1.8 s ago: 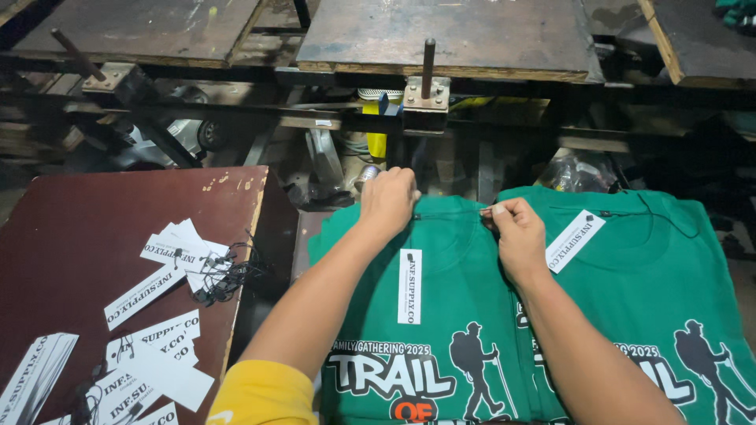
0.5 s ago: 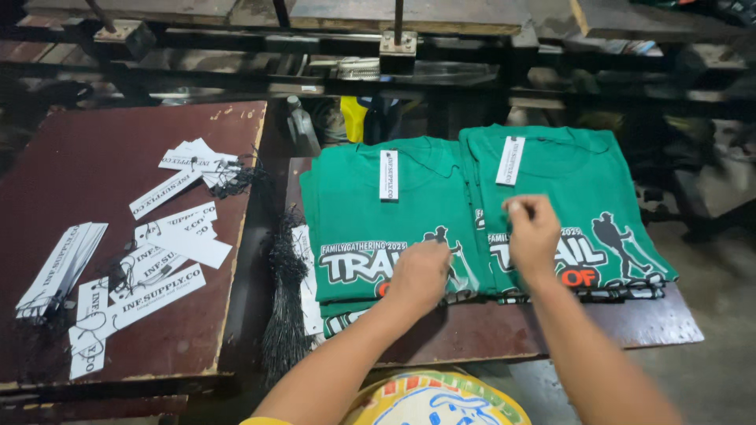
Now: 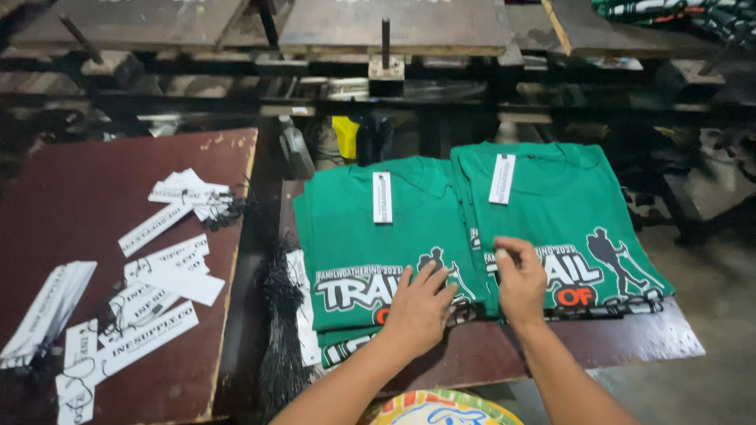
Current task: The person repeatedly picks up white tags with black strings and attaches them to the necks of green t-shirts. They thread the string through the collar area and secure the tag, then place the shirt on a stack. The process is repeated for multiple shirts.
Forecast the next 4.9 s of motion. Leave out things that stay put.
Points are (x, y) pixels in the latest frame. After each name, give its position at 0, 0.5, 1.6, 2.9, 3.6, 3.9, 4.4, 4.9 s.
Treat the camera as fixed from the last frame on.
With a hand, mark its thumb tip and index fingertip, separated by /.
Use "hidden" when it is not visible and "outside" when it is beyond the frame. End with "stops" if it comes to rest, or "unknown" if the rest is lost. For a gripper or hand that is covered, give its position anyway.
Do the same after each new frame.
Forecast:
green printed t-shirt: (392, 246) (386, 241) (531, 190) (537, 217) (554, 207) stops
white tag with black string: (382, 197) (382, 197) (483, 158) (531, 179) hidden hidden hidden hidden
white tag with black string: (183, 195) (183, 195) (183, 195) (183, 195) (183, 195) (183, 195) (179, 195) (150, 182)
left hand: (449, 305)/(455, 286) (425, 276)/(429, 253) (506, 263)/(524, 237) (422, 272)/(407, 241) (177, 217)/(172, 208) (182, 218)/(167, 210) (176, 215)/(167, 205) (92, 207)/(58, 193)
right hand: (501, 253)/(497, 241) (479, 201)/(470, 188) (554, 147)/(563, 106) (538, 167)/(546, 142) (270, 199)/(254, 180) (213, 197)/(200, 180) (202, 204)/(183, 189) (186, 178)/(186, 173)

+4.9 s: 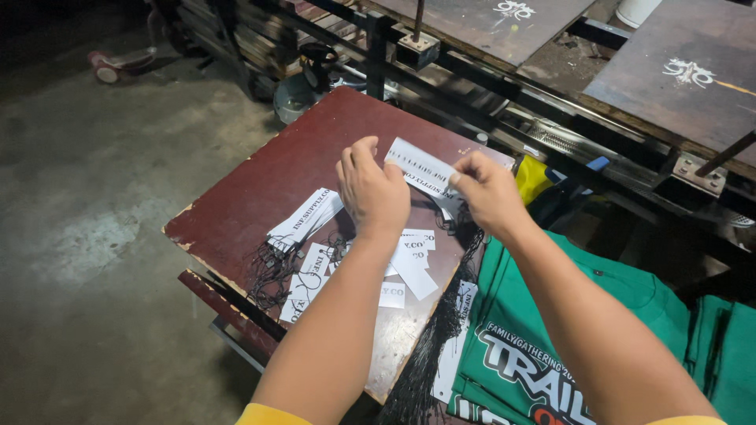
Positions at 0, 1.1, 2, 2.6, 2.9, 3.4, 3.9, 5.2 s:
white tag with black string: (421, 163) (723, 198) (544, 290) (489, 306) (488, 307) (508, 307) (507, 307) (515, 312)
left hand: (385, 166)/(374, 144) (467, 209)/(481, 167) (560, 296)/(551, 277) (585, 322)/(581, 291) (578, 326)/(578, 296) (627, 299)/(635, 295) (614, 277)/(620, 275) (592, 260)/(589, 264)
right hand: (453, 178)/(454, 173) (736, 253)/(754, 251) (620, 348)/(629, 347) (631, 350)/(633, 359) (635, 357)/(632, 364) (632, 291)/(637, 289) (617, 278)/(624, 271) (609, 266)/(612, 260)

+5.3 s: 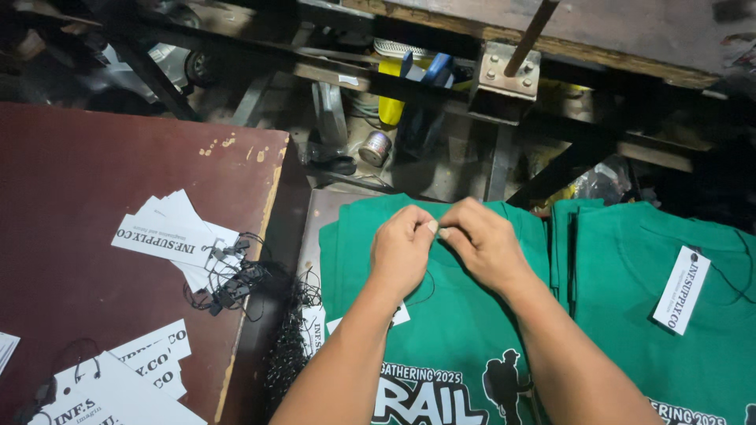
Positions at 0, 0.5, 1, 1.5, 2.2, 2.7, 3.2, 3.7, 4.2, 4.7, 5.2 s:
white tag with black string: (369, 321) (367, 321) (366, 321) (367, 320) (340, 325) (366, 320) (367, 319) (367, 319) (366, 320) (366, 319) (340, 323)
right hand: (440, 228)/(437, 225) (443, 230)/(447, 233) (452, 231)/(456, 228) (447, 230)/(459, 234) (457, 213)/(461, 220) (450, 220)/(452, 224) (450, 224)/(456, 226) (448, 224)/(453, 223) (446, 229)/(450, 224) (454, 226)/(457, 229) (457, 225)/(458, 231)

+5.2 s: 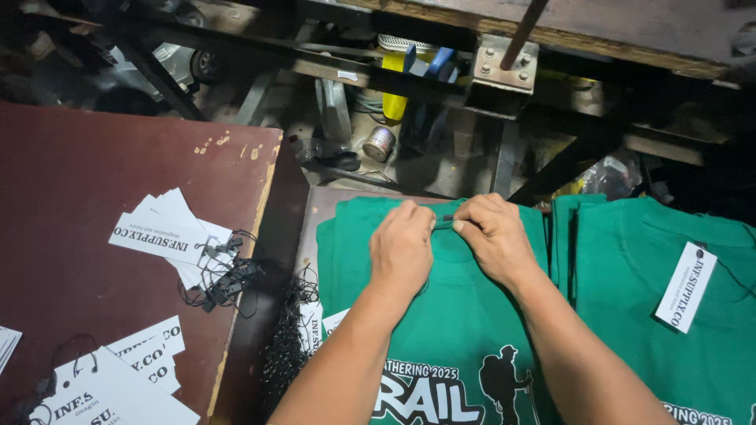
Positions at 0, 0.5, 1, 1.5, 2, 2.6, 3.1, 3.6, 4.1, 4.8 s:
white tag with black string: (337, 320) (334, 321) (334, 321) (360, 314) (362, 314) (362, 315) (361, 315) (361, 314) (390, 307) (393, 306)

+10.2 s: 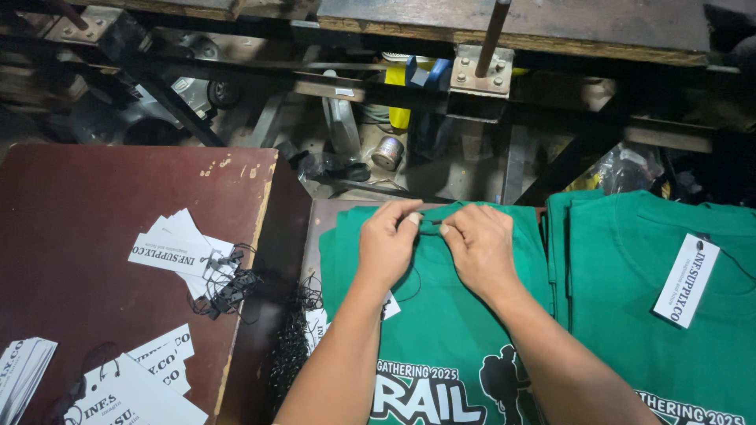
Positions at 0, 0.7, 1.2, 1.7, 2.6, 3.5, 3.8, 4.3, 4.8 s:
left hand: (417, 216)/(424, 207) (427, 225)/(428, 226) (423, 221)/(426, 220) (422, 223)/(424, 223) (433, 226)/(434, 228) (422, 224)/(422, 225) (423, 218)/(422, 223) (427, 224)/(428, 228) (429, 227)/(430, 230)

